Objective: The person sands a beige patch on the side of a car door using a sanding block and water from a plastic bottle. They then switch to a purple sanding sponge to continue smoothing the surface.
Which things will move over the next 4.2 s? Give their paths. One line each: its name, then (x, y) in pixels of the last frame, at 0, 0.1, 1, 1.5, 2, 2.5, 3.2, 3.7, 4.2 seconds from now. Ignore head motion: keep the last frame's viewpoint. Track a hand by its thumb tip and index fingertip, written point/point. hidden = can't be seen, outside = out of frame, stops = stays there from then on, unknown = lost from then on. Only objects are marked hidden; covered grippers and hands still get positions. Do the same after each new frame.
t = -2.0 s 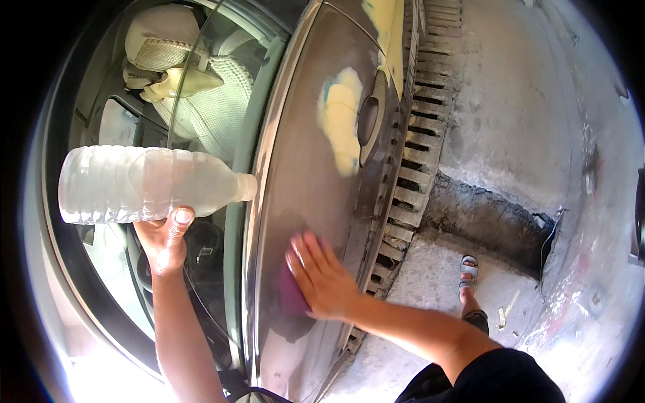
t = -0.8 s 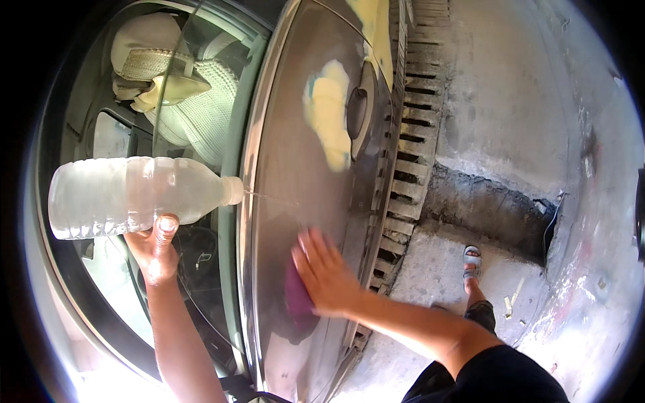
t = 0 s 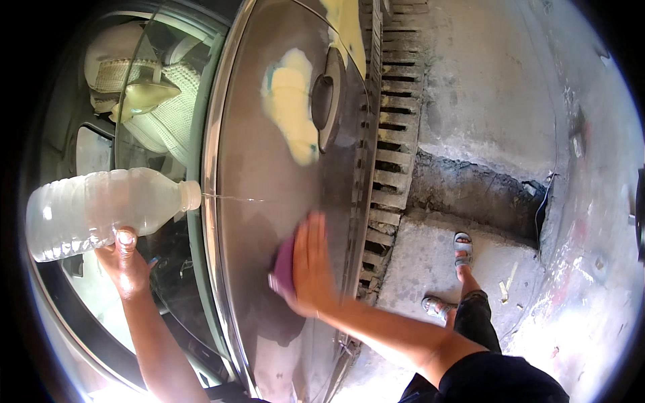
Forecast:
purple sanding pad: (293, 262) (301, 206) (290, 289) (294, 300) (284, 248) (292, 222) (279, 231) (252, 222) (259, 310)
left hand: (123, 232)/(106, 200) (122, 229)/(105, 196) (125, 232)/(107, 196) (129, 233)/(109, 199) (124, 232)/(104, 196) (112, 230)/(94, 193) stops
right hand: (274, 273)/(304, 226) (272, 229)/(315, 183) (277, 294)/(285, 244) (284, 302)/(279, 261) (279, 272)/(283, 223) (269, 255)/(305, 200) (273, 262)/(274, 213) (250, 259)/(246, 208) (256, 305)/(234, 273)

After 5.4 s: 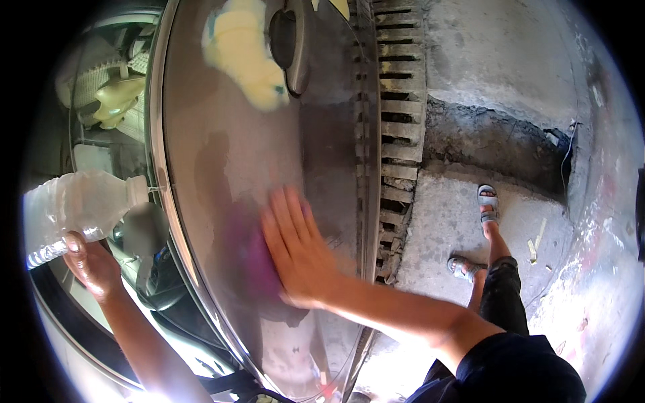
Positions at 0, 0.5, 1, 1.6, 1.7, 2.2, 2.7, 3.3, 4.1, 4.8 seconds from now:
clear plastic water bottle: (82, 210) (80, 212) (79, 216) (79, 227) (81, 226) (65, 228) hidden hidden hidden (74, 70)
purple sanding pad: (274, 252) (296, 288) (281, 261) (194, 92) (210, 137) (215, 143) (215, 97) outside (219, 48) (246, 26)
left hand: (68, 241)/(65, 208) (70, 240)/(63, 207) (80, 244)/(69, 212) (96, 255)/(85, 206) (98, 255)/(86, 202) (80, 242)/(76, 187) unknown
right hand: (265, 256)/(262, 203) (283, 286)/(292, 241) (265, 270)/(279, 213) (197, 130)/(185, 69) (221, 161)/(193, 105) (223, 138)/(198, 82) (215, 114)/(203, 46) (208, 31)/outside (190, 62)/(234, 4) (215, 16)/(274, 7)

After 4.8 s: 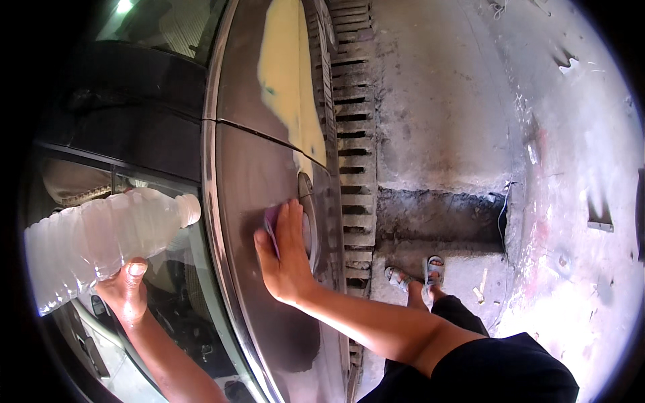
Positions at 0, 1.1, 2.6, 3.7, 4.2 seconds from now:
clear plastic water bottle: (109, 240) (113, 244) (104, 255) (103, 236) (92, 226)
purple sanding pad: (279, 230) hidden (251, 199) (240, 164) (298, 274)
left hand: (131, 261)/(102, 227) (140, 269)/(96, 211) (157, 278)/(104, 208) (158, 263)/(104, 206) (151, 246)/(123, 211)

